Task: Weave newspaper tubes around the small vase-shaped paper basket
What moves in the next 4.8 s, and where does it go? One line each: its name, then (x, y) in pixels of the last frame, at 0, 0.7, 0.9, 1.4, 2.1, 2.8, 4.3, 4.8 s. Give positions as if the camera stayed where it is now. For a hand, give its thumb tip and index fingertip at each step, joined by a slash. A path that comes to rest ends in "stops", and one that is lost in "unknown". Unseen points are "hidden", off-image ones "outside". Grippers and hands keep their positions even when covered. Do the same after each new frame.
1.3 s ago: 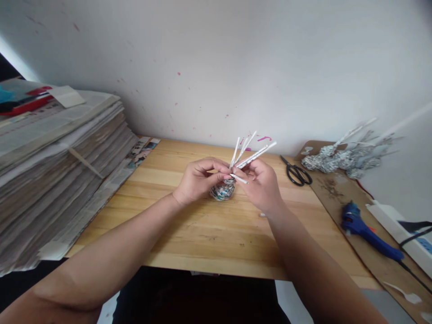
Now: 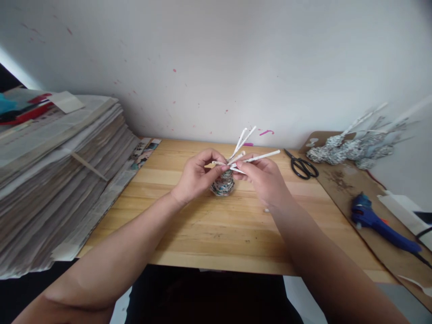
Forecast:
left hand: (230, 167)/(224, 168) (223, 158)/(213, 161) (225, 161)/(214, 162) (233, 166)/(224, 165) (234, 172)/(223, 165) (229, 177)/(222, 169) (231, 177)/(231, 179) (231, 179)/(233, 182)
right hand: (233, 162)/(235, 165) (239, 159)/(232, 164) (236, 162)/(226, 162) (231, 165)/(233, 163) (231, 170)/(231, 165) (229, 170)/(234, 169) (231, 169)/(240, 176) (237, 179)/(241, 181)

